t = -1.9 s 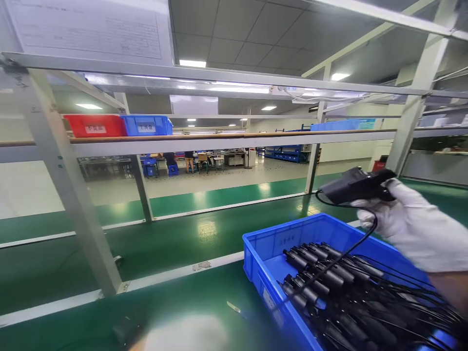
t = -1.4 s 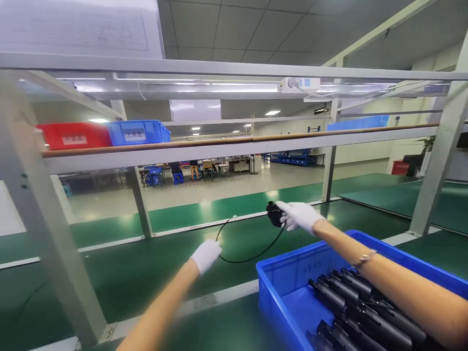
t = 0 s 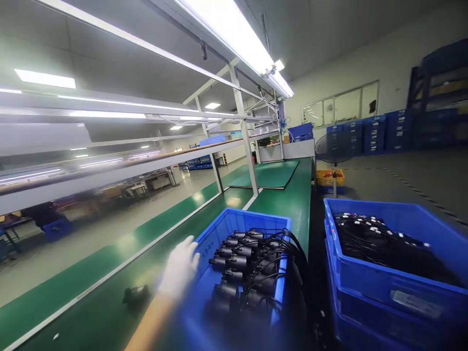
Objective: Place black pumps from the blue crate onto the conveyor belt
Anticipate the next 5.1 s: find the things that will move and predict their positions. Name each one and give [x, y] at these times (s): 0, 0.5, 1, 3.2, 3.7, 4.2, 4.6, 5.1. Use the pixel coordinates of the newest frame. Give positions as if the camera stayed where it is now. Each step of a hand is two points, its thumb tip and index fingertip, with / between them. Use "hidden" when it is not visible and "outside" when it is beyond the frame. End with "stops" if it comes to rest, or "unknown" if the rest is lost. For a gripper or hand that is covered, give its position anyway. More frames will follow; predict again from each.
black pump with cable: hidden [206, 244] [195, 228] [242, 244] [140, 91] [89, 229] [142, 257] [122, 284]
left hand: [196, 252]/[196, 243] [214, 252]/[211, 252] [194, 232]/[189, 232] [217, 278]/[212, 253] outside/[282, 299] [95, 282]/[105, 280] [131, 306]/[130, 299] [106, 309]/[110, 295]

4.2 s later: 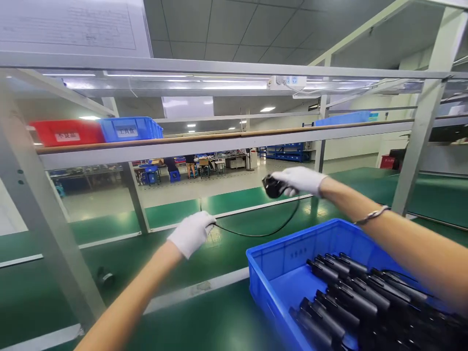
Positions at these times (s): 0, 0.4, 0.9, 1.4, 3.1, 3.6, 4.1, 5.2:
black pump with cable: [274, 185] [242, 225] [234, 241] stops
black pump with cable: hidden hidden hidden [322, 264] outside outside hidden [274, 202]
left hand: [213, 226]/[217, 228] [216, 254]/[216, 248] [205, 245]/[207, 237] [292, 254]/[293, 250] outside/[318, 283] outside/[324, 293] unknown
right hand: [281, 165]/[275, 184] [238, 227]/[241, 226] [287, 228]/[289, 225] [323, 266]/[326, 262] unknown

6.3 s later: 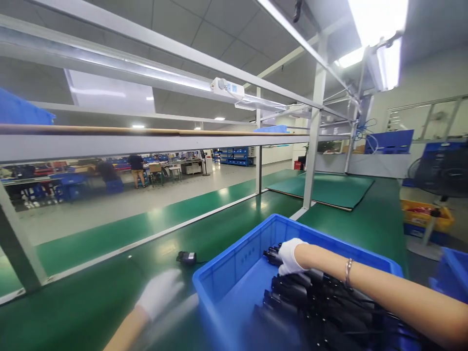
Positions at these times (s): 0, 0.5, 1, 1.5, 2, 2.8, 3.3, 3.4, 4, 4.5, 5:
black pump with cable: hidden [284, 294] [216, 269] [170, 287] [216, 287] [215, 298] [211, 306] [211, 310] [213, 314] stops

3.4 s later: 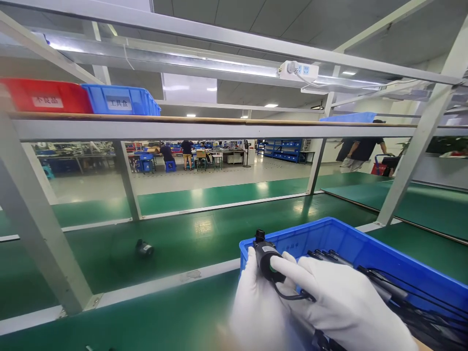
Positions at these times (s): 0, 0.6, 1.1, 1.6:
left hand: [254, 245]/[275, 248] [258, 247]/[279, 254] [263, 252]/[276, 254] [258, 250]/[278, 255]
right hand: [295, 275]/[274, 267] [294, 273]/[280, 280] [289, 275]/[279, 279] [293, 277]/[278, 276]

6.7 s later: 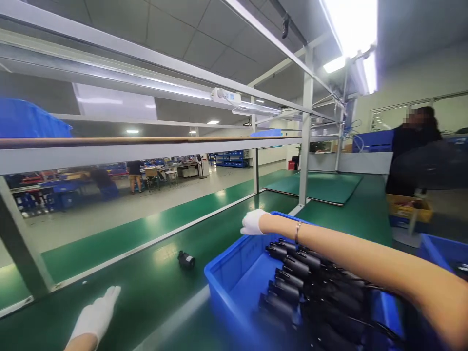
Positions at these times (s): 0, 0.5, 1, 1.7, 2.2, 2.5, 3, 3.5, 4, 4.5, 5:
black pump with cable: [279, 252] [280, 253] [267, 266] [318, 329] [330, 349] [342, 342] outside outside outside [370, 320] [238, 225]
left hand: [102, 310]/[117, 289] [193, 277]/[192, 264] [298, 274]/[304, 264] [299, 314]/[341, 321] [309, 320]/[340, 306] outside/[322, 291] outside/[320, 303] outside/[307, 287] outside/[323, 306] outside outside

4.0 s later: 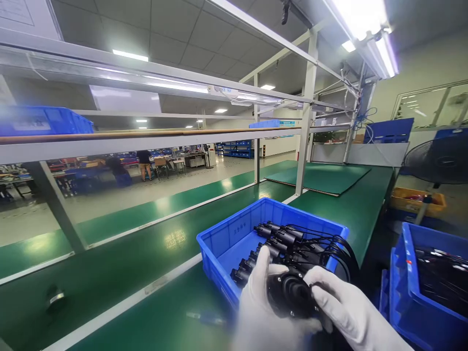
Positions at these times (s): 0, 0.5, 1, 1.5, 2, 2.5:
black pump with cable: [291, 295] [286, 254] [219, 201] [197, 219] [170, 240] [170, 240]
left hand: [317, 317]/[263, 250] [320, 336]/[306, 303] [135, 283]/[141, 290] [159, 254]/[161, 245] [144, 295]/[149, 279] outside
right hand: [303, 287]/[308, 307] [309, 241]/[287, 267] [219, 186]/[221, 199] [186, 213]/[190, 211] [170, 228]/[174, 225] outside

